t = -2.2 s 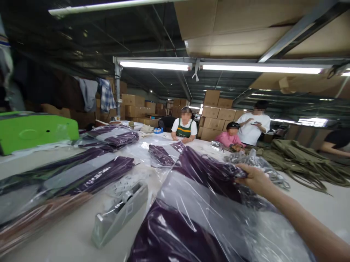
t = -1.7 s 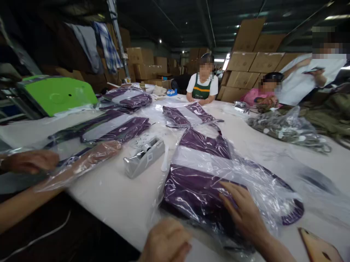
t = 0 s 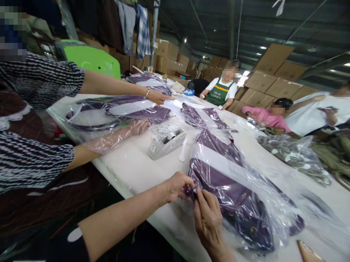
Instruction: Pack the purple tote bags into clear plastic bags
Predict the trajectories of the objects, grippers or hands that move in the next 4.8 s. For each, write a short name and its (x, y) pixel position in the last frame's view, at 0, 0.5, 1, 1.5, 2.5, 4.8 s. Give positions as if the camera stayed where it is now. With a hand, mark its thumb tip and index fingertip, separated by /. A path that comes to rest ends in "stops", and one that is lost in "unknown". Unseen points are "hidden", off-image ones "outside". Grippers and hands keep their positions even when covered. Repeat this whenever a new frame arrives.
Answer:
purple tote bag in clear plastic wrap: (235, 188) (243, 188) (246, 184) (246, 184) (247, 188) hidden
left hand: (195, 189)/(195, 187) (194, 195)/(199, 185) (189, 185)/(198, 182) (202, 187)/(196, 182) (204, 183)/(197, 186) unknown
right hand: (198, 201)/(196, 186) (207, 201)/(213, 185) (207, 187)/(208, 178) (213, 185)/(208, 184) (199, 199)/(198, 187) outside

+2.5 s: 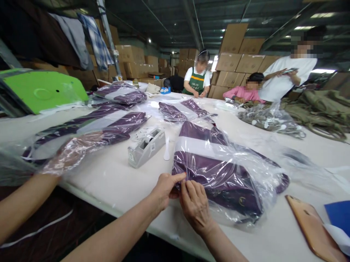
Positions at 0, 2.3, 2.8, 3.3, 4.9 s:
purple tote bag in clear plastic wrap: (224, 167) hidden hidden hidden (216, 172)
right hand: (185, 194)/(181, 182) outside outside outside (204, 230)/(200, 226)

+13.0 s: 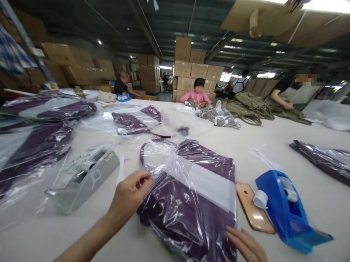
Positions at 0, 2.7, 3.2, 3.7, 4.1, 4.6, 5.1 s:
purple tote bag in clear plastic wrap: (191, 193) (219, 149) (219, 149) (219, 149) (219, 149) (195, 191) (187, 188)
blue tape dispenser: (287, 209) hidden hidden (300, 190) (285, 197) (279, 196) (279, 196)
translucent plastic bag with black item: (183, 127) (239, 151) (242, 153) (246, 155) stops
left hand: (150, 183)/(151, 180) (253, 175)/(259, 178) unknown

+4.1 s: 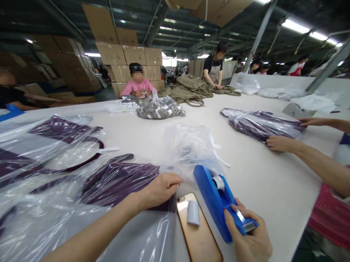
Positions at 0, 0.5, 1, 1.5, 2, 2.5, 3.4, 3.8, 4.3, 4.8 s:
purple tote bag in clear plastic wrap: (101, 211) outside outside outside outside outside outside outside hidden hidden
left hand: (178, 186)/(187, 187) outside outside outside outside outside outside outside unknown

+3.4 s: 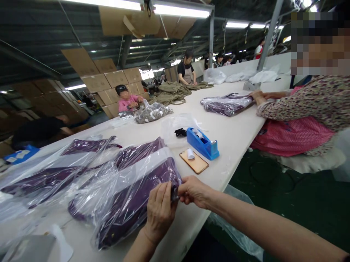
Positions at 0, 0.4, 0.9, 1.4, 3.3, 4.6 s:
left hand: (175, 195)/(171, 184) (171, 196)/(173, 187) (170, 193)/(171, 182) (162, 191)/(162, 184) (176, 197)/(182, 193) (183, 193)/(186, 187)
right hand: (178, 195)/(178, 189) (176, 200)/(178, 193) (186, 196)/(180, 193) (168, 187)/(160, 184) (218, 152)/(220, 157) (187, 193)/(194, 201)

